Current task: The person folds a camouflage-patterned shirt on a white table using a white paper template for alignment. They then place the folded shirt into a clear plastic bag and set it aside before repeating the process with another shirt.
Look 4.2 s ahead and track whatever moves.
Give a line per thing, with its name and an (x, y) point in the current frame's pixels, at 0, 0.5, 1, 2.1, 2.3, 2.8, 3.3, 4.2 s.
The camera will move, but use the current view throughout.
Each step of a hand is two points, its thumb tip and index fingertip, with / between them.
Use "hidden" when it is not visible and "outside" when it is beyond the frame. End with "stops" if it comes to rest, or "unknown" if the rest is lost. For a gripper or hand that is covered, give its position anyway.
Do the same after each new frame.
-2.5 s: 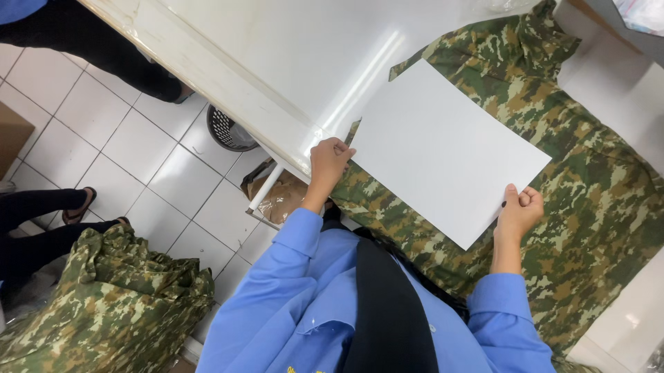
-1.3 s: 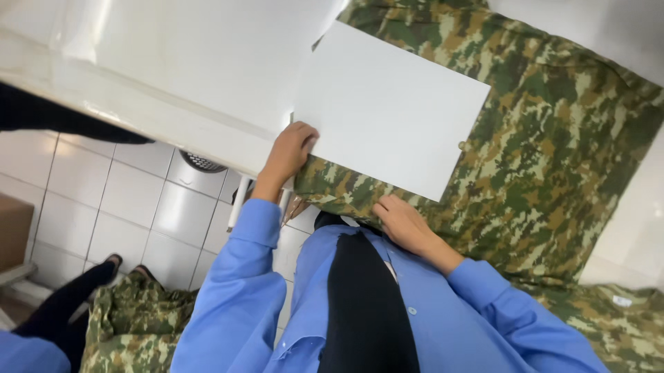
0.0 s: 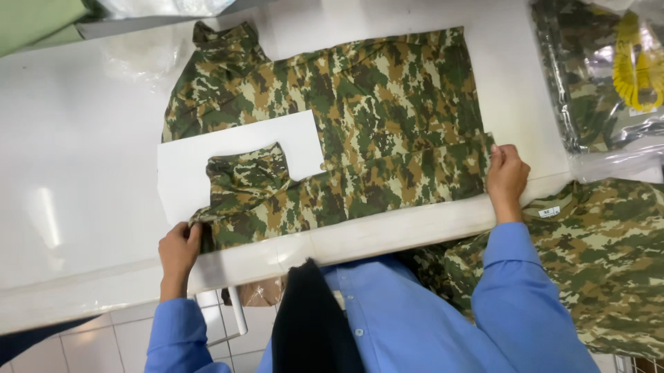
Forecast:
camouflage shirt: (342, 140) (331, 134) (323, 127) (293, 167) (300, 172) (305, 184) (318, 159) (281, 180)
left hand: (201, 230)/(197, 239) (225, 178)/(211, 181) (192, 66)/(174, 21) (200, 201)/(200, 213) (213, 206)/(212, 210) (208, 199)/(212, 199) (216, 204)/(214, 205) (210, 209)/(207, 204)
right hand: (495, 153)/(496, 161) (435, 139)/(446, 117) (434, 45)/(430, 25) (216, 196)/(211, 194) (221, 205)/(216, 197) (230, 229)/(220, 212) (142, 69)/(131, 62) (217, 177)/(199, 169)

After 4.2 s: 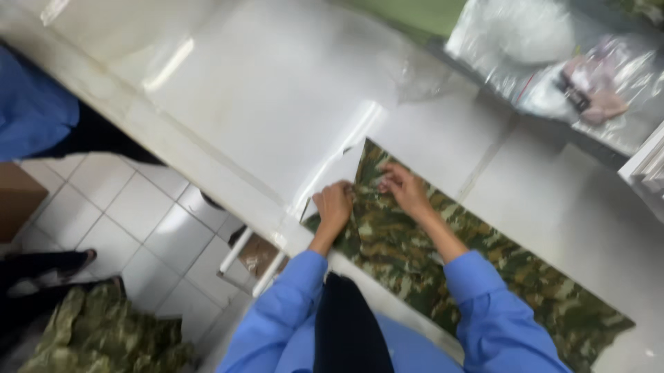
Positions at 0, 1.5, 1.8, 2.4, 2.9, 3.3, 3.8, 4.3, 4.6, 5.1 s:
camouflage shirt: (446, 254) (476, 264) (476, 264) (478, 270) (478, 276) (546, 326) (464, 249) (437, 216) (443, 207) (423, 265)
white paper template: (342, 169) (342, 169) (342, 169) (342, 169) (342, 169) (342, 169) (342, 169) (385, 178) (410, 183) (452, 191)
small clear plastic clip: (382, 186) hidden (342, 174) (342, 174) (342, 174) (342, 174) hidden hidden hidden hidden
left hand: (352, 201)/(351, 194) (396, 186)/(392, 163) (401, 195)/(398, 170) (421, 260)/(424, 246) (429, 250)/(438, 235) (468, 274)/(470, 272) (442, 322)/(441, 314) (397, 261)/(397, 260) (363, 238)/(360, 240) (397, 189)/(405, 168)
right hand: (385, 190)/(380, 173) (548, 317)/(566, 315) (554, 328)/(560, 318) (552, 353)/(565, 349) (571, 333)/(586, 354) outside (416, 198)/(443, 183) (487, 269)/(505, 269) (458, 286)/(459, 290) (480, 229)/(490, 214)

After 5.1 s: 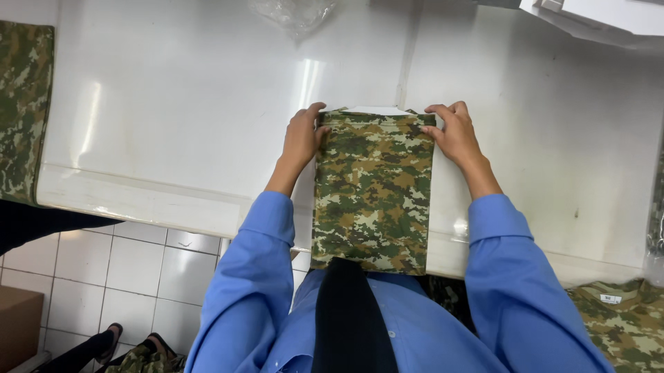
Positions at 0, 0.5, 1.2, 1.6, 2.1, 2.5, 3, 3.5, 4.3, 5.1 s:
camouflage shirt: (372, 192) (373, 191) (376, 187) (376, 186) (374, 189) (374, 185) (380, 162) (379, 168) (387, 171) (387, 166)
white paper template: (373, 110) (376, 108) (379, 106) (376, 103) (374, 105) (377, 103) (366, 78) (367, 88) stops
left hand: (327, 135)/(324, 110) (336, 117)/(331, 114) (337, 133)/(336, 119) (341, 119)/(340, 111) (337, 118)/(326, 112) (334, 130)/(316, 119) (335, 194)/(328, 201) (344, 253)/(337, 260) (334, 121)/(328, 118) (328, 114)/(321, 96)
right hand: (424, 134)/(427, 115) (429, 125)/(433, 115) (426, 137)/(427, 126) (428, 122)/(433, 111) (429, 124)/(428, 127) (431, 144)/(433, 146) (441, 193)/(446, 192) (439, 232)/(447, 235) (426, 109)/(424, 98) (420, 91)/(436, 95)

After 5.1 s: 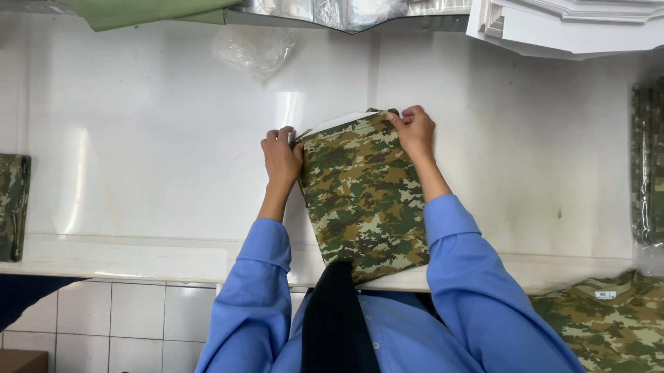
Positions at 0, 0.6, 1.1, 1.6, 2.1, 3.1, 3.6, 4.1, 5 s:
camouflage shirt: (365, 195) (365, 207) (424, 219) (424, 211) (384, 197) (402, 190) stops
white paper template: (337, 122) (301, 157) (371, 288) (373, 281) (384, 278) hidden hidden (399, 267) (399, 267)
clear plastic bag with yellow emblem: hidden hidden hidden hidden hidden outside outside outside (437, 244)
left hand: (301, 151)/(291, 135) (282, 211)/(273, 198) (349, 258)/(346, 251) (339, 249)/(334, 237) (335, 268)/(324, 245) (428, 284)/(462, 271) (431, 262)/(439, 238) (402, 245)/(403, 223) (415, 208)/(404, 189)
right hand: (387, 117)/(403, 119) (361, 141)/(366, 135) (410, 166)/(413, 143) (406, 161)/(413, 137) (432, 213)/(451, 197) outside outside outside (381, 265)/(385, 272)

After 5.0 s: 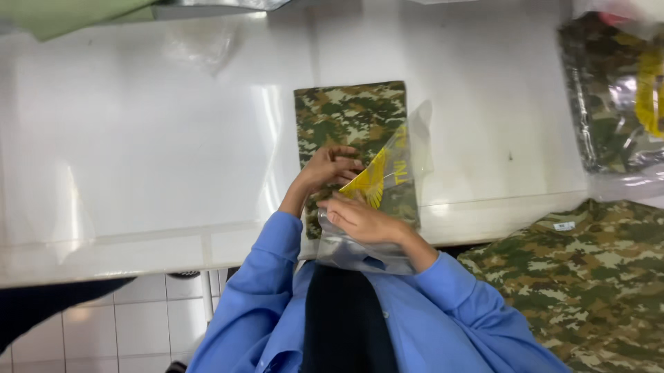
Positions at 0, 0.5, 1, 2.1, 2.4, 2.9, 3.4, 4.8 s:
camouflage shirt: (353, 145) (353, 145) (353, 145) (353, 145) (353, 145) (353, 145) (353, 145) (368, 174)
clear plastic bag with yellow emblem: (376, 192) (339, 188) (320, 147) (290, 159) (290, 159) (277, 141) (292, 138) (295, 73)
left hand: (360, 169)/(354, 157) (328, 174)/(347, 189) (270, 136)/(268, 104) (368, 213)/(361, 197) (340, 184)/(342, 182) (363, 201)/(361, 201) (311, 225)/(289, 207) (349, 162)/(331, 144)
right hand: (325, 218)/(334, 227) (306, 250)/(315, 244) (310, 241)/(316, 224) (371, 194)/(376, 194) (369, 204)/(379, 206) (348, 193)/(348, 177) (365, 201)/(358, 178) (374, 118)/(376, 103)

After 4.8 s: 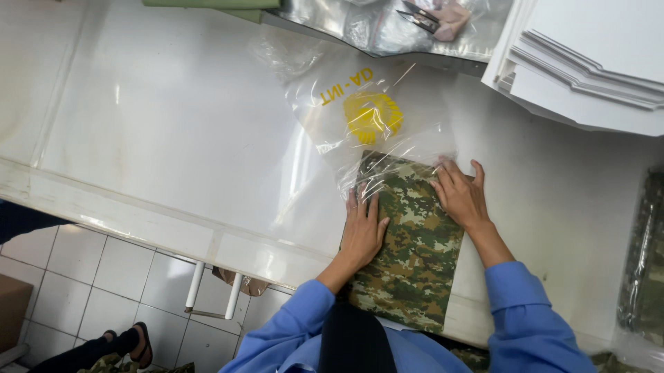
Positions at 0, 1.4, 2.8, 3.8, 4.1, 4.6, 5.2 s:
camouflage shirt: (403, 240) (399, 235) (364, 228) (286, 233) (287, 238) (314, 186) (356, 172)
white paper template: hidden hidden (363, 317) (362, 279) (357, 284) (370, 270) (387, 252)
clear plastic bag with yellow emblem: (371, 119) (408, 159) (368, 207) (280, 228) (280, 233) (320, 188) (359, 173)
left hand: (389, 223)/(377, 197) (447, 229)/(451, 231) (299, 285)/(296, 285) (392, 229)/(389, 215) (382, 217)/(380, 215) (397, 279)/(394, 249) (330, 262)/(331, 258)
right hand: (430, 187)/(438, 172) (453, 230)/(454, 228) (414, 294)/(415, 289) (375, 270)/(377, 264) (373, 273)/(376, 257) (369, 254)/(369, 240) (380, 244)/(390, 228)

